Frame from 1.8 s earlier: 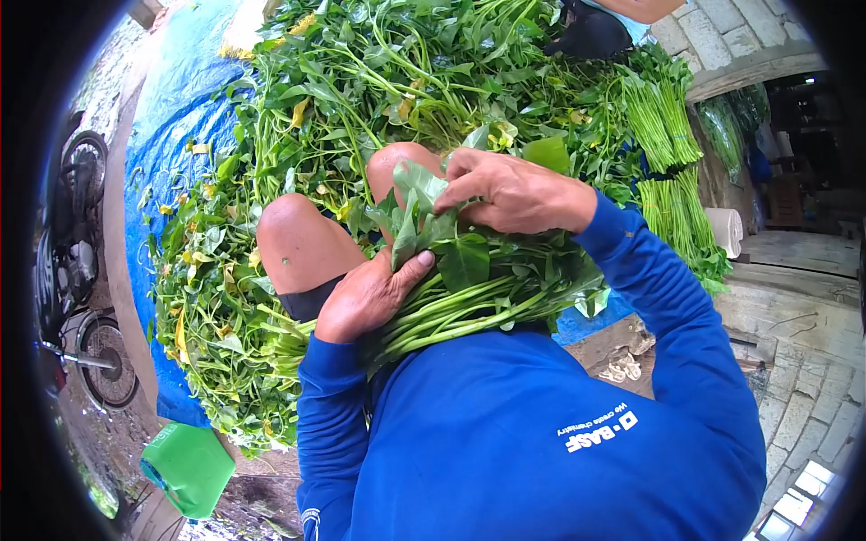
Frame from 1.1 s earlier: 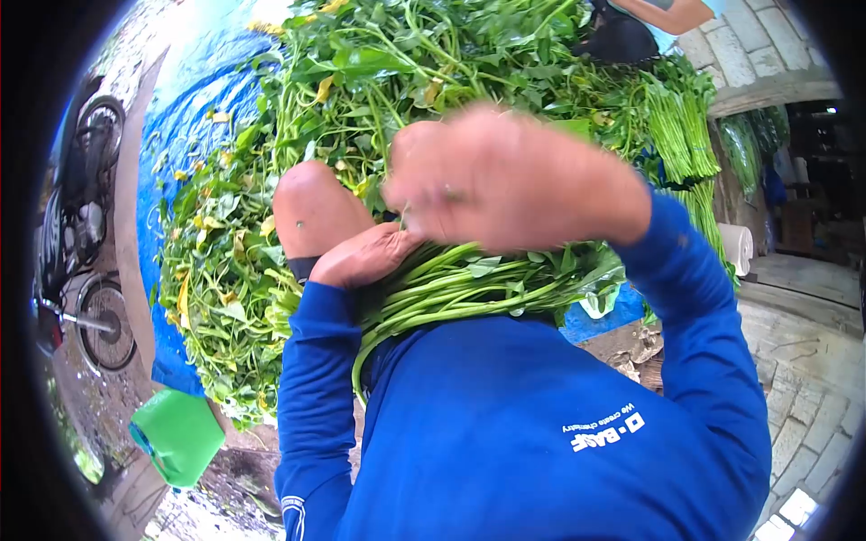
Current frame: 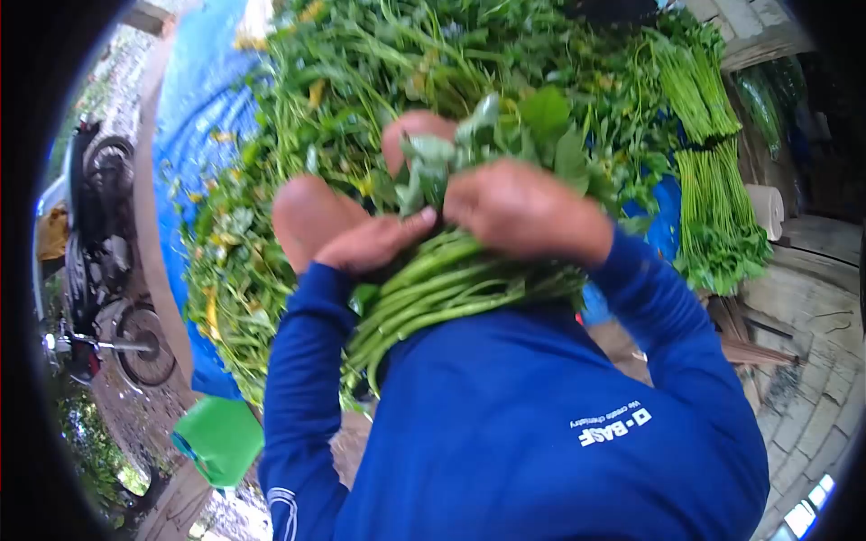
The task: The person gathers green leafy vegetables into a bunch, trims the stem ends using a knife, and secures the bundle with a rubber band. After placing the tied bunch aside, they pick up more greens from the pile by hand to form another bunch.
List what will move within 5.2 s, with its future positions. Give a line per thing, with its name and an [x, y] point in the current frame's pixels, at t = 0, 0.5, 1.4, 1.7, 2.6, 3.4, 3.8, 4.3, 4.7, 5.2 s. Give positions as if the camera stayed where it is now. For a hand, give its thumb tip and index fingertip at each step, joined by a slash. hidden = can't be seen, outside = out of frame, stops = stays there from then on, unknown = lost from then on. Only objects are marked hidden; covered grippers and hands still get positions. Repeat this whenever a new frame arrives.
bunch of leafy green water spinach: [467, 250] [450, 249] [458, 244] [435, 251] [440, 241] [437, 246] [442, 251] [456, 242] [456, 230] [429, 201]
left hand: [432, 218]/[431, 240] [426, 210]/[428, 242] [427, 216]/[429, 250] [422, 219]/[427, 243] [431, 210]/[433, 249] [431, 209]/[432, 249] [432, 212]/[437, 246] [448, 217]/[442, 254] [440, 215]/[460, 242] [389, 213]/[375, 202]
right hand: [458, 217]/[467, 216] [475, 234]/[474, 225] [501, 241]/[501, 235] [459, 227]/[442, 216] [465, 260]/[448, 235] [456, 299]/[423, 253] [458, 295]/[441, 255] [446, 318]/[452, 275] [449, 300]/[461, 278] [415, 278]/[409, 256]

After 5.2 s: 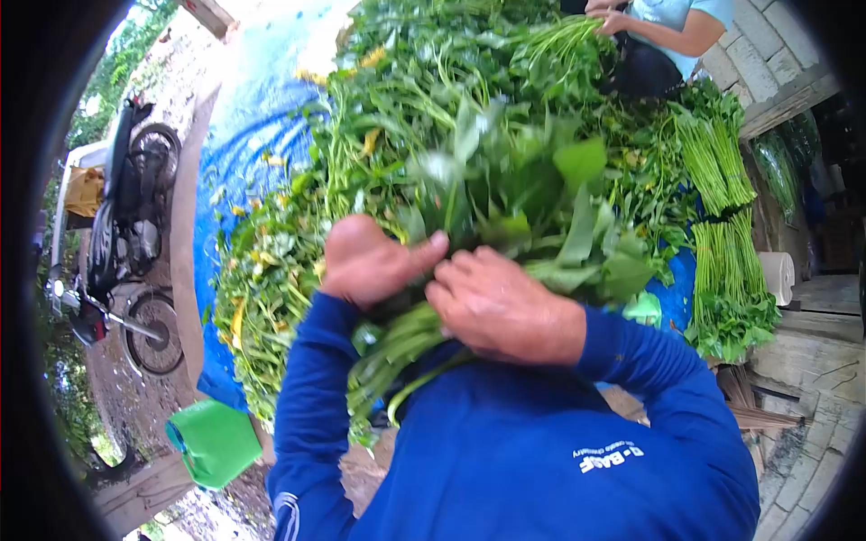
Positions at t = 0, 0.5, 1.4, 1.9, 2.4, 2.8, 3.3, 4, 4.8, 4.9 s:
bunch of leafy green water spinach: [474, 257] [455, 275] [467, 297] [430, 313] [439, 302] [443, 303] [439, 314] [452, 319] [486, 298] [489, 299]
left hand: [437, 263]/[423, 251] [438, 249]/[408, 260] [431, 276]/[452, 234] [352, 270]/[337, 221] [385, 327]/[376, 332] [411, 315]/[396, 307] [398, 363]/[377, 332] [421, 330]/[417, 306] [428, 319]/[429, 284] [429, 320]/[429, 286]
right hand: [455, 319]/[453, 300] [459, 317]/[435, 290] [412, 245]/[387, 196] [455, 298]/[433, 258] [455, 291]/[429, 248] [435, 311]/[428, 263] [437, 295]/[429, 285] [433, 305]/[424, 293] [493, 275]/[452, 248] [504, 288]/[460, 256]

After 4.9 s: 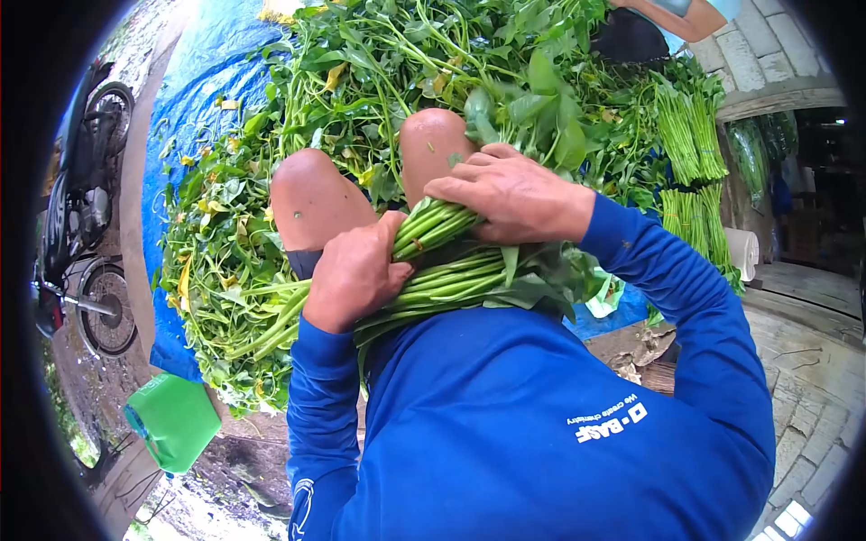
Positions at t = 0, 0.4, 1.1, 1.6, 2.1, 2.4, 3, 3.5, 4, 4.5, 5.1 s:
bunch of leafy green water spinach: [467, 237] [478, 234] [490, 235] [426, 274] [443, 258] [446, 249] [418, 225] [337, 213] hidden [466, 258] [436, 265]
left hand: [397, 261]/[399, 221] [402, 265]/[405, 224] [443, 300]/[430, 237] [358, 353]/[315, 293] [352, 350]/[329, 291] [328, 337]/[325, 274] [296, 267]/[292, 207] [312, 261]/[300, 159] unknown
right hand: [483, 226]/[436, 187] [522, 184]/[487, 158] [550, 274]/[526, 265] [373, 330]/[351, 272] [393, 323]/[364, 287] [384, 306]/[356, 268] [366, 250]/[347, 213] [358, 269]/[304, 198] unknown

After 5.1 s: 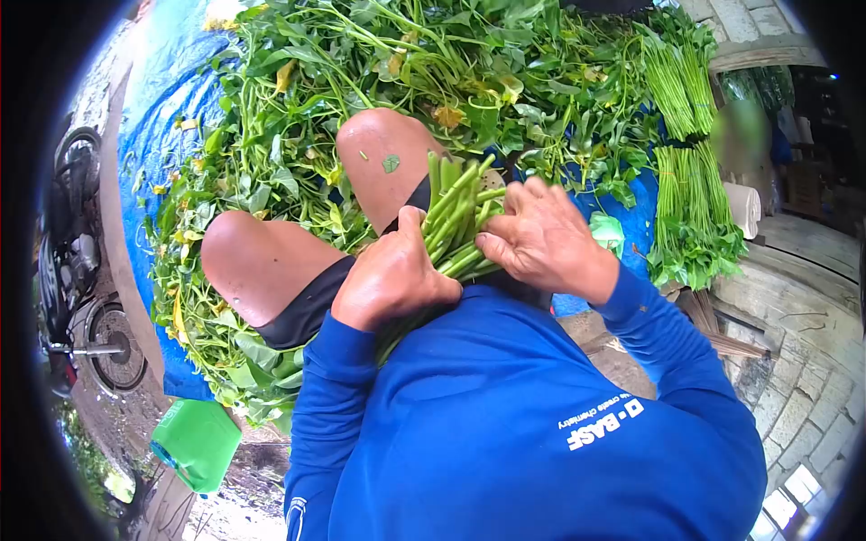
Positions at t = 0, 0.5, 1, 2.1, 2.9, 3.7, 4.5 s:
bunch of leafy green water spinach: [406, 284] [408, 269] [419, 263] [399, 237] [368, 229] [352, 238] [339, 243]
left hand: [445, 283]/[411, 228] [449, 282]/[415, 218] [442, 275]/[420, 224] [435, 271]/[430, 203] [390, 257]/[403, 192] [394, 274]/[337, 183] [385, 265]/[321, 177]
right hand: [492, 245]/[494, 228] [475, 224]/[461, 194] [452, 179]/[442, 142] [411, 188]/[394, 130] [513, 67]/[454, 77] [340, 153]/[341, 116] [322, 152]/[324, 112]

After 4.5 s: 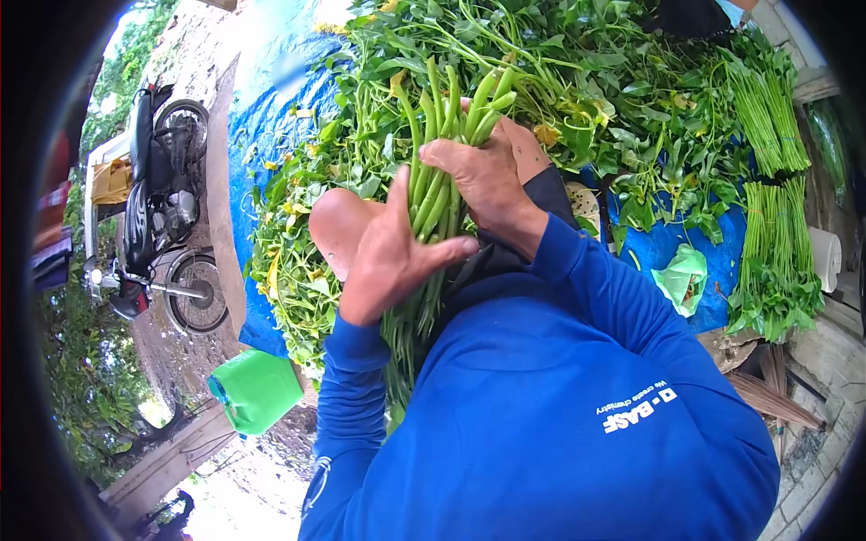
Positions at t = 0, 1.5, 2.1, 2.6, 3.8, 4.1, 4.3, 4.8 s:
bunch of leafy green water spinach: [433, 223] [376, 259] [365, 270] [362, 272] [453, 277] [446, 281] [457, 282] [459, 255]
left hand: [469, 247]/[425, 169] [380, 237]/[395, 201] [347, 246]/[379, 205] [350, 246]/[372, 203] [454, 234]/[495, 229] [469, 275]/[493, 239] [494, 269]/[507, 242] [469, 266]/[482, 226]
right hand: [426, 148]/[429, 118] [356, 180]/[363, 181] [374, 176]/[379, 174] [349, 191]/[336, 187] [474, 218]/[476, 198] [491, 217]/[483, 200] [490, 213]/[479, 195] [467, 198]/[450, 179]

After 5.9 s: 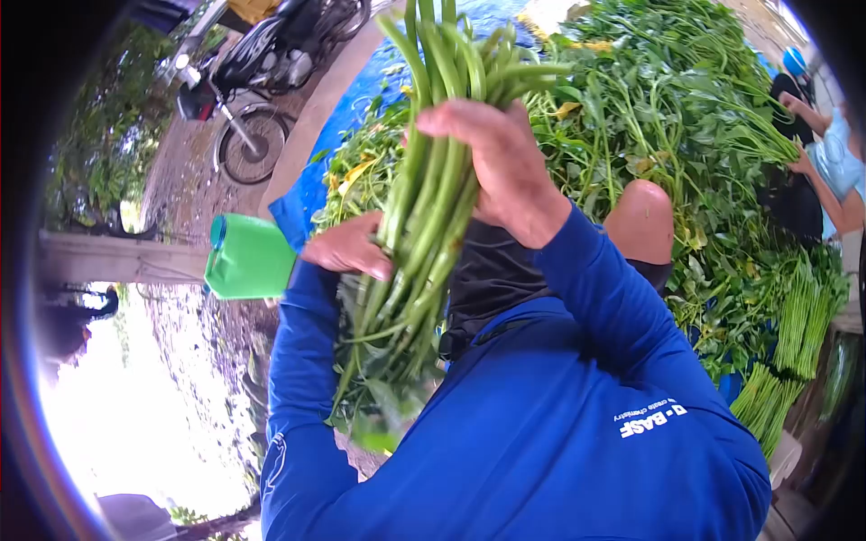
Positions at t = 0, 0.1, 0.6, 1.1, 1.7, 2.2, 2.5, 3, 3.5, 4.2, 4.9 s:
bunch of leafy green water spinach: [422, 230] [451, 257] [560, 254] [565, 250] [560, 245] [561, 244] [565, 240] [566, 237] [557, 246] [559, 245] [573, 241]
left hand: [400, 281]/[436, 241] [437, 301]/[454, 270] [602, 255]/[610, 241] [610, 242]/[623, 231] [603, 222]/[615, 236] [604, 231]/[616, 231] [603, 223]/[614, 227] [597, 218]/[606, 222] [602, 224]/[611, 223] [602, 232]/[614, 229] [597, 219]/[612, 226]
right hand: [426, 132]/[414, 126] [456, 177]/[448, 168] [608, 186]/[607, 179] [625, 243]/[617, 250] [615, 224]/[610, 236] [614, 215]/[615, 222] [627, 221]/[621, 224] [656, 220]/[645, 222] [630, 226]/[629, 225] [618, 200]/[624, 220] [612, 188]/[607, 179]

